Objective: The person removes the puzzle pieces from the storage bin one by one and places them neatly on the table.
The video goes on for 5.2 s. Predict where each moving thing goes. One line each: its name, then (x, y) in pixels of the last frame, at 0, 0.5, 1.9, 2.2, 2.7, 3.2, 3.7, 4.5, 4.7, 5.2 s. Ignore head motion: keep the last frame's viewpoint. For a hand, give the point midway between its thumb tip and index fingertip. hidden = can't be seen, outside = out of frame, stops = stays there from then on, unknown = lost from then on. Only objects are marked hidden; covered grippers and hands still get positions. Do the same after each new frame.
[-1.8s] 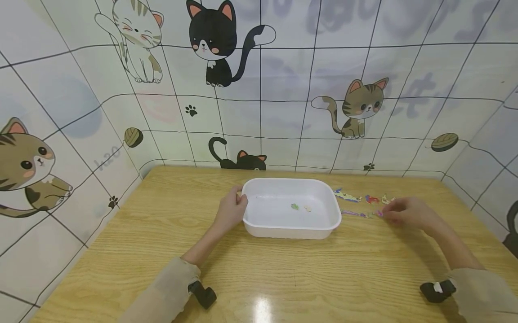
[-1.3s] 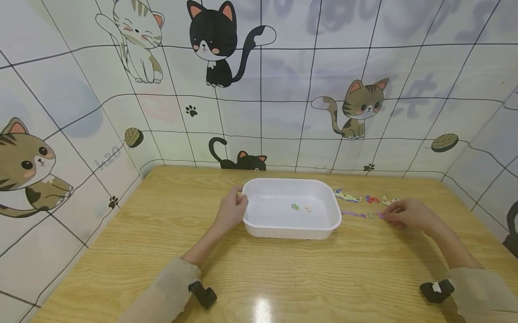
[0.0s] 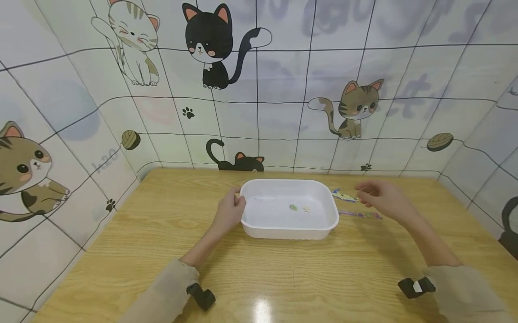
small green puzzle piece: (293, 207) (293, 207) (293, 207) (292, 208) (289, 205) (293, 198) (308, 190) (359, 190) (371, 195) (384, 207)
right hand: (360, 192) (333, 192) (298, 205) (298, 209) (295, 205) (299, 197) (315, 190) (366, 190) (378, 194) (391, 208)

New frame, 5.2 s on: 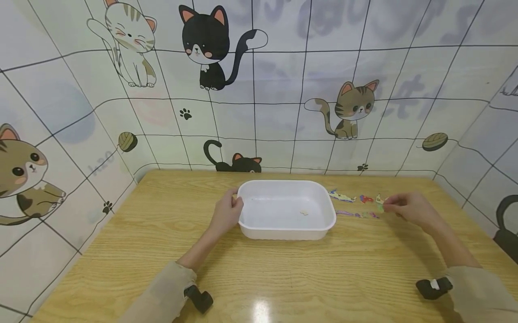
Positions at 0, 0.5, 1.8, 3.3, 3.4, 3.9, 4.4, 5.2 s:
small pale multicolored puzzle piece: (304, 213) (304, 213) (304, 213) hidden hidden hidden hidden (291, 213)
right hand: (387, 207) (389, 212) (359, 197) (305, 205) (306, 206) (304, 212) (300, 210) (296, 213)

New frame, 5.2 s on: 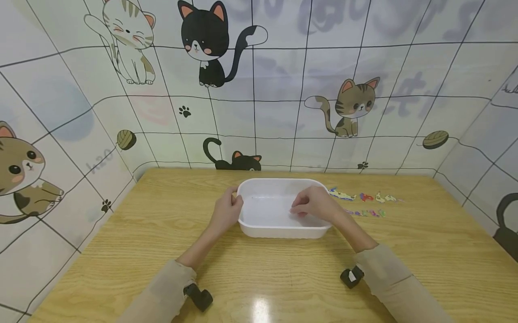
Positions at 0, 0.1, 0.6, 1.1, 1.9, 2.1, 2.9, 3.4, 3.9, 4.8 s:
small pale multicolored puzzle piece: (291, 212) (291, 210) (294, 206) (303, 197) (341, 193) (352, 194) (388, 208) (392, 213) stops
right hand: (296, 211) (296, 210) (298, 204) (309, 196) (347, 191) (359, 191) (394, 204) (400, 213) (401, 214) (402, 209)

